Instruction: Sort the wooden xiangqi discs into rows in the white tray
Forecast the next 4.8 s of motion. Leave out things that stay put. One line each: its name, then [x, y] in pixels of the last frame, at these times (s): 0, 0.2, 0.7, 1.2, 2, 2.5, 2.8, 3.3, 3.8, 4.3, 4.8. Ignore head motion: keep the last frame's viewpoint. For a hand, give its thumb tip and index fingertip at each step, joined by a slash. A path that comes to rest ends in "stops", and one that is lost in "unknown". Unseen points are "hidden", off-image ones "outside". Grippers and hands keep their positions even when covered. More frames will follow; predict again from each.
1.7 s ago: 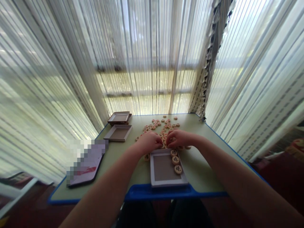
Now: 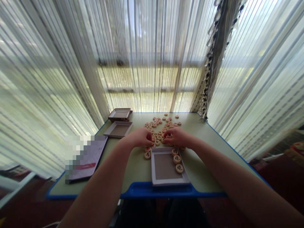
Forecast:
left hand: [152, 145]/[151, 143] [153, 143]/[152, 142] [152, 143]/[152, 141] [157, 135]/[152, 133] [149, 143]/[147, 139] [150, 143]/[150, 142] [139, 137]/[140, 137] [134, 133]/[139, 131] [140, 139]/[139, 137] [150, 129]/[155, 127] [150, 133]/[157, 129]
right hand: [164, 141]/[164, 138] [162, 141]/[160, 140] [163, 141]/[161, 140] [169, 136]/[168, 136] [165, 139]/[163, 138] [164, 138]/[163, 138] [161, 140]/[157, 137] [163, 137]/[158, 135] [164, 135]/[161, 134] [170, 130]/[167, 126] [175, 127]/[171, 122]

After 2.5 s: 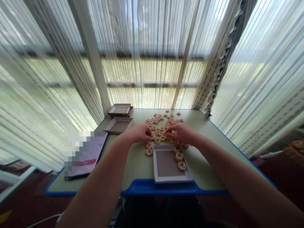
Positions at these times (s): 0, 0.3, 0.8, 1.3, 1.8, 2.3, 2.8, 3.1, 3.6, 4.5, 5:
left hand: [152, 139]/[151, 138] [140, 133]/[141, 133] [135, 129]/[140, 127] [142, 135]/[141, 133] [152, 125]/[156, 123] [151, 129]/[158, 126] [152, 130]/[159, 127] [154, 126]/[157, 123] [154, 124]/[154, 124] [151, 127]/[154, 126] [156, 130]/[160, 129]
right hand: [167, 134]/[165, 135] [164, 137]/[159, 134] [165, 133]/[161, 131] [167, 131]/[163, 131] [173, 126]/[169, 122] [178, 124]/[173, 118] [179, 125]/[174, 125] [191, 123]/[182, 120] [185, 122]/[179, 118] [177, 127]/[175, 127] [171, 136]/[168, 135]

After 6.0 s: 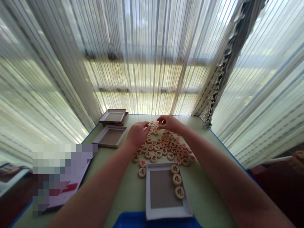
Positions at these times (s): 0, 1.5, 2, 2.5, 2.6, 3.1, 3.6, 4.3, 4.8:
round wooden xiangqi disc with black character: hidden hidden hidden [143, 149] [146, 149] [148, 156] [180, 173] [177, 182] [179, 188]
left hand: [150, 126]/[150, 123] [142, 126]/[141, 127] [141, 126]/[140, 127] [134, 124]/[133, 126] [132, 123]/[131, 126] [145, 160]/[149, 151] [182, 197]/[183, 180] [181, 202]/[178, 186] [182, 211]/[180, 196]
right hand: [158, 128]/[156, 121] [154, 138]/[152, 134] [146, 143]/[148, 142] [143, 152]/[147, 148] [143, 150]/[146, 148] [155, 180]/[143, 165] [181, 188]/[178, 177] [183, 198]/[178, 178] [184, 201]/[179, 188]

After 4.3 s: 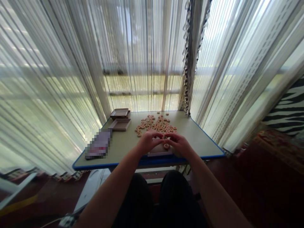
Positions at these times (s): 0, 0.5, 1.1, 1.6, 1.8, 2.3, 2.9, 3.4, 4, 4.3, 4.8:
round wooden xiangqi disc with black character: [164, 138] [165, 143] [167, 145] [166, 146] [165, 146] [166, 146] [167, 145] stops
left hand: [165, 142]/[164, 138] [165, 146]/[166, 144] [165, 146]/[167, 146] [162, 147]/[166, 147] [161, 148]/[164, 151] [161, 147]/[165, 150] [144, 121]/[146, 121] [137, 120]/[137, 120] [140, 126]/[141, 127] stops
right hand: [166, 141]/[164, 136] [167, 145]/[165, 142] [169, 145]/[166, 144] [167, 146]/[167, 144] [168, 145]/[167, 144] [168, 145]/[167, 144] [160, 130]/[157, 126] [142, 126]/[140, 127] [145, 128]/[142, 131] [145, 128]/[144, 129] [144, 130]/[145, 129]

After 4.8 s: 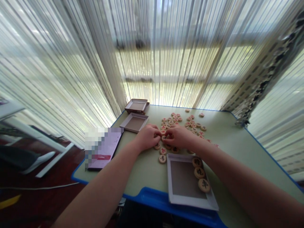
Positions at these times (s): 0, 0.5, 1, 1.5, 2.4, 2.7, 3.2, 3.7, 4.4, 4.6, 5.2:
round wooden xiangqi disc with black character: [164, 137] [164, 137] [164, 134] [164, 133] [193, 182] [196, 192] [190, 199] [188, 204] [189, 202] [189, 202] hidden
left hand: [159, 136]/[163, 137] [161, 139]/[165, 136] [164, 138]/[165, 135] [165, 138]/[165, 134] [175, 167]/[175, 161] [179, 179]/[179, 171] [187, 204]/[189, 194] [188, 207]/[185, 197] [179, 192]/[184, 194] [170, 182]/[182, 192] [169, 179]/[180, 187]
right hand: [164, 140]/[166, 138] [165, 138]/[165, 136] [166, 138]/[166, 133] [167, 137]/[165, 133] [198, 192]/[196, 180] [198, 201]/[199, 189] [192, 206]/[192, 194] [191, 207]/[190, 196] [197, 205]/[194, 201] [197, 208]/[192, 202] [197, 210]/[192, 204]

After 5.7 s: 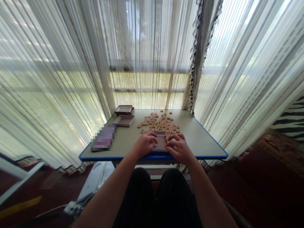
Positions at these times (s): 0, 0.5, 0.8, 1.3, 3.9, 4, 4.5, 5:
left hand: [151, 142]/[157, 145] [151, 141]/[156, 143] [151, 141]/[155, 143] [148, 138]/[152, 140] [159, 105]/[155, 109] [158, 108]/[150, 108] [146, 122]/[145, 124] [147, 116]/[147, 119]
right hand: [168, 147]/[166, 149] [171, 146]/[167, 149] [172, 146]/[168, 149] [172, 145]/[169, 147] [167, 111]/[167, 111] [166, 112]/[165, 111] [159, 122]/[158, 121] [158, 122]/[158, 122]

